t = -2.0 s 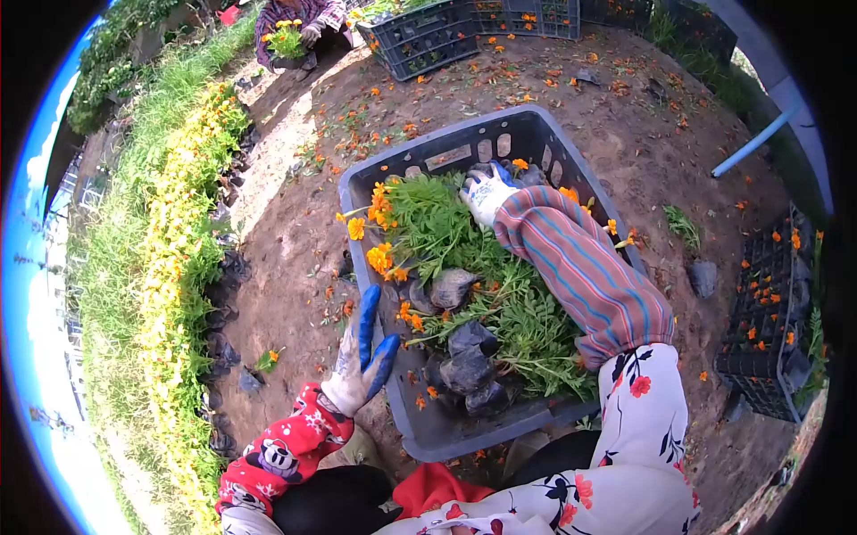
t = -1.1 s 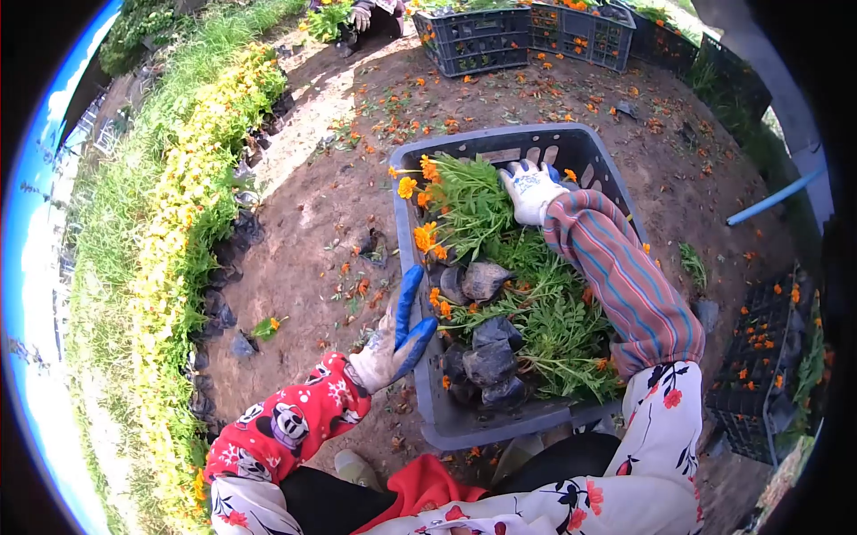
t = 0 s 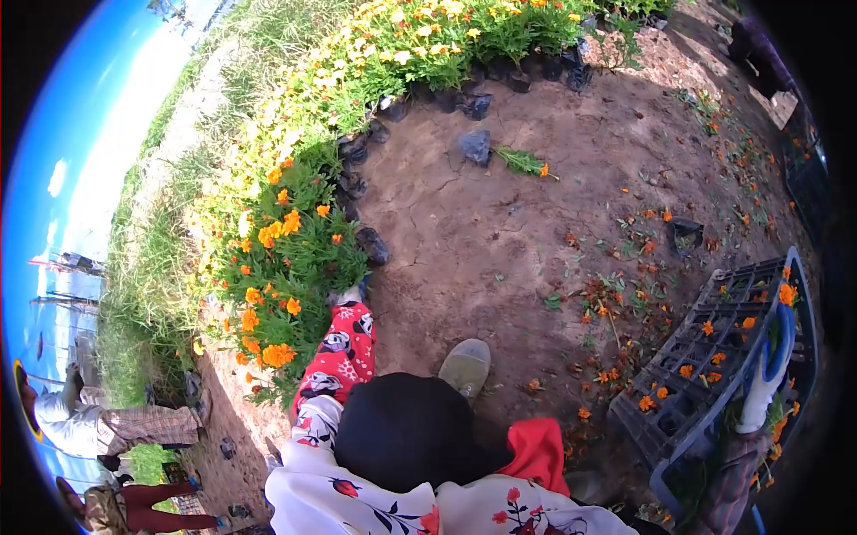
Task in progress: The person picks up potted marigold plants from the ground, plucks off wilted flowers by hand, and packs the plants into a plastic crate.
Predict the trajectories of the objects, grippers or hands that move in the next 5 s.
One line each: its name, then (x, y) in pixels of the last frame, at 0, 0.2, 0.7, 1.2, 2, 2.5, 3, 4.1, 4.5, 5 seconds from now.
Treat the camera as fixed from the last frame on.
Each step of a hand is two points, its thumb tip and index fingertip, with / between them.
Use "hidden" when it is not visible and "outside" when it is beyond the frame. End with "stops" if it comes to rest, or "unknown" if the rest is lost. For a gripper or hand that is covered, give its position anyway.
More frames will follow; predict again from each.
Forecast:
bunch of potted orange marigolds: (305, 261) (303, 256) (309, 250) (313, 246) (590, 216) (596, 223) (578, 282) (550, 146) (752, 255) hidden
left hand: (364, 275)/(341, 269) (356, 269)/(338, 266) (346, 259)/(328, 255) (345, 247)/(346, 254) (565, 222)/(572, 195) (553, 225)/(566, 203) (574, 248)/(597, 233) (552, 191)/(554, 171) (708, 367)/(759, 332) (752, 384)/(755, 357)
right hand: (769, 341)/(782, 311) (765, 342)/(777, 311) (753, 351)/(769, 319) (752, 350)/(769, 319) (765, 404)/(787, 348) (692, 439)/(696, 411) (709, 389)/(718, 338) (696, 424)/(707, 381) (691, 379)/(744, 306) unknown

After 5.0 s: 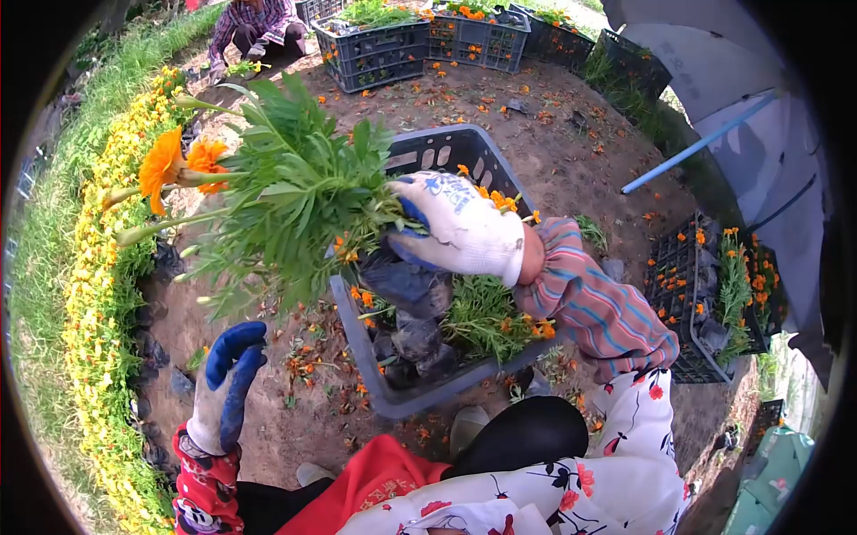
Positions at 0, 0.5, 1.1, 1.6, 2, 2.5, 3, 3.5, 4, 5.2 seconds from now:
bunch of potted orange marigolds: (315, 207) (408, 248) (403, 227) stops
bunch of potted orange marigolds: hidden hidden outside outside outside outside (106, 449) (182, 392) (221, 393) (213, 405)
left hand: (254, 354)/(257, 331) (255, 364)/(256, 343) (268, 507)/(266, 502) (279, 532)/outside outside outside/(267, 529) (158, 473)/(153, 452) (191, 438)/(182, 422) (197, 420)/(187, 407) (173, 431)/(163, 397)
right hand: (393, 244)/(385, 192) (450, 248)/(435, 211) (474, 240)/(456, 212) (490, 229)/(473, 200) (472, 242)/(458, 217) (439, 247)/(434, 223) (241, 319)/(213, 297) (180, 348)/(154, 312) (224, 393)/(213, 367) (240, 403)/(227, 385)

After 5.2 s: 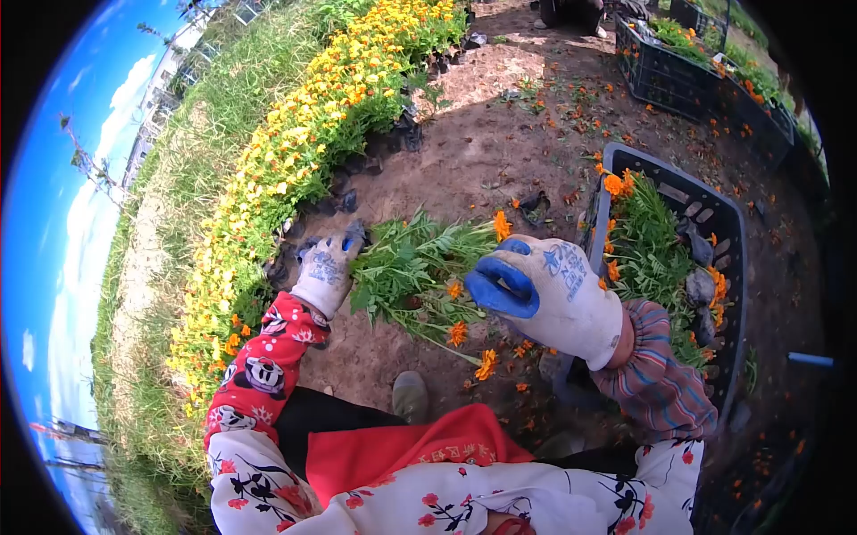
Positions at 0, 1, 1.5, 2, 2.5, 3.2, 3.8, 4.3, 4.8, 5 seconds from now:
bunch of potted orange marigolds: (402, 274) (400, 275) (412, 267) (422, 274) (427, 277) (431, 291) (421, 298) (421, 310) (376, 271) (388, 283)
left hand: (342, 268)/(357, 236) (337, 272)/(357, 237) (370, 270)/(375, 240) (374, 268)/(385, 245) (375, 269)/(392, 247) (381, 276)/(402, 256) (378, 279)/(397, 260) (390, 292)/(404, 268) (340, 277)/(341, 263) (347, 280)/(351, 262)
right hand: (491, 297)/(491, 273) (494, 290)/(487, 263) (493, 259)/(484, 216) (501, 274)/(504, 261) (516, 257)/(525, 255) (493, 272)/(505, 273) (494, 283)/(501, 293) (486, 292)/(485, 300) (521, 265)/(522, 255) (492, 273)/(504, 205)

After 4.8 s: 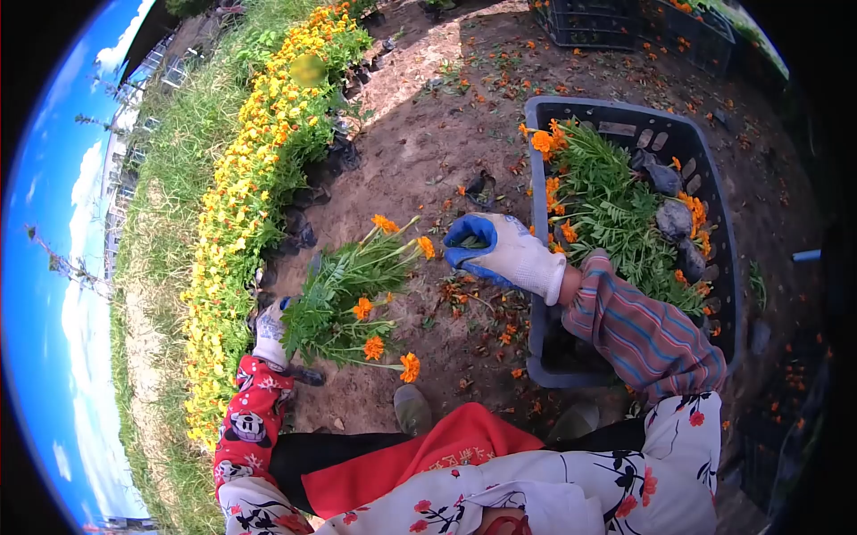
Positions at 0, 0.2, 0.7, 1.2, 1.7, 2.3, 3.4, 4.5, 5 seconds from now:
bunch of potted orange marigolds: (335, 301) (347, 310) (352, 337) (261, 234) (671, 77) (612, 229) (631, 235) (609, 218) (609, 218)
left hand: (302, 317)/(300, 303) (308, 319)/(306, 301) (308, 325)/(315, 310) (282, 285)/(283, 273) (742, 216)/(753, 185) (622, 337)/(643, 307) (564, 246)/(614, 217) (582, 333)/(599, 306) (302, 349)/(289, 335)
right hand: (453, 260)/(454, 248) (427, 277)/(413, 205) (456, 336)/(464, 329) (424, 315)/(418, 234) (709, 222)/(727, 164) (675, 279)/(670, 251) (682, 268)/(697, 227) (645, 315)/(631, 304) (672, 326)/(650, 286)

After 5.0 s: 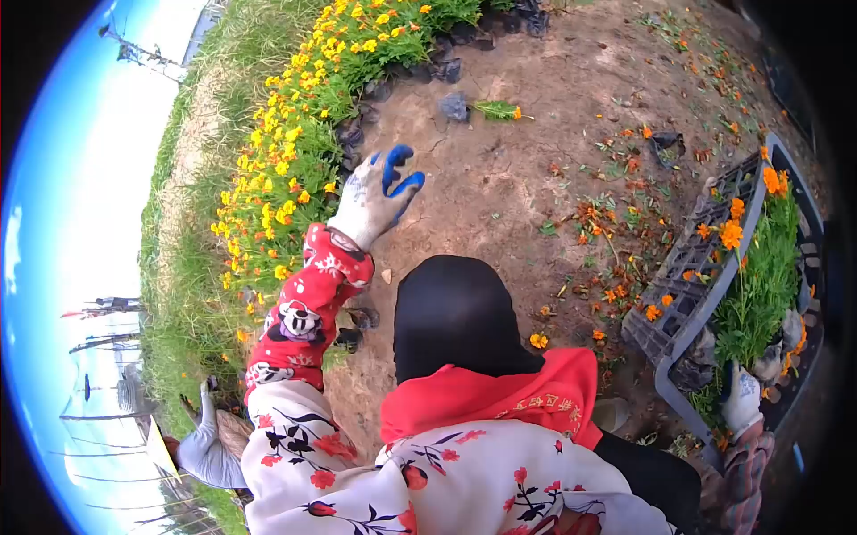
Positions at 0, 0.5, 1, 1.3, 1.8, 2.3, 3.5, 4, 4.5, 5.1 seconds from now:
bunch of potted yellow-orange marigolds: hidden (318, 305) (330, 311) (329, 253) (461, 94) (596, 102) (586, 100) (596, 103) (566, 95) (593, 120)
left hand: (424, 190)/(414, 165) (362, 314)/(356, 324) (365, 306)/(365, 316) (376, 272)/(377, 275) (451, 136)/(459, 130) (552, 125)/(563, 119) (535, 100)/(543, 94) (547, 104)/(551, 94) (507, 92)/(509, 79) (513, 98)/(521, 79)
right hand: (724, 403)/(737, 359) (730, 406)/(746, 371) (727, 387)/(741, 374) (724, 388)/(742, 368) (741, 191)/(744, 141) (720, 171)/(711, 151) (670, 177)/(687, 166) (665, 189)/(675, 191) (662, 250)/(682, 190) (674, 251)/(685, 220)

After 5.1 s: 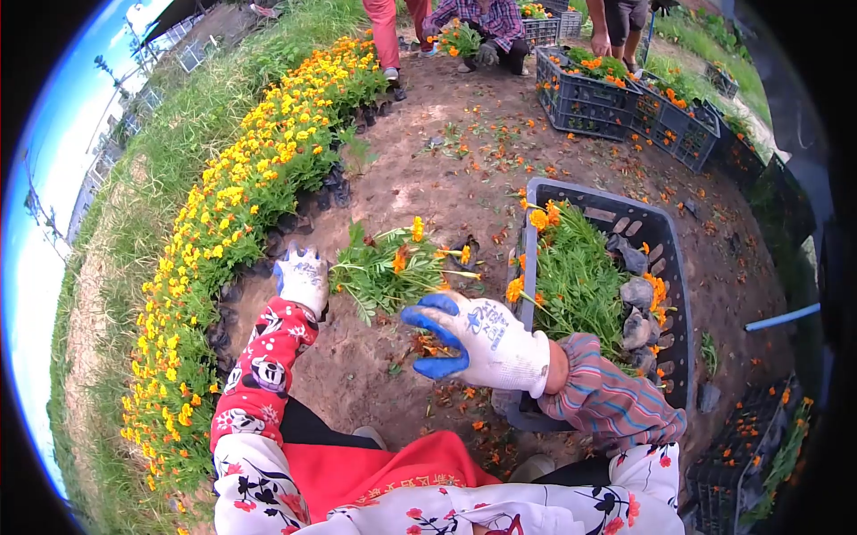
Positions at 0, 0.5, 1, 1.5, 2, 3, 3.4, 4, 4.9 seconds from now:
bunch of potted yellow-orange marigolds: (382, 272) (395, 286) (395, 289) (326, 223) (490, 218) (580, 312) (582, 334) (582, 353) (609, 332)
left hand: (320, 281)/(322, 264) (346, 274)/(347, 260) (340, 270)/(339, 259) (323, 262)/(330, 263) (506, 292)/(506, 270) (376, 223)/(380, 199) (571, 409)/(611, 368) (527, 392)/(576, 337) (527, 310)/(563, 290)
right hand: (425, 341)/(427, 317) (436, 309)/(447, 305) (429, 299)/(440, 272) (481, 255)/(492, 249) (473, 293)/(475, 258) (632, 361)/(632, 346) (616, 384)/(612, 361) (594, 401)/(604, 345) (557, 380)/(555, 335)

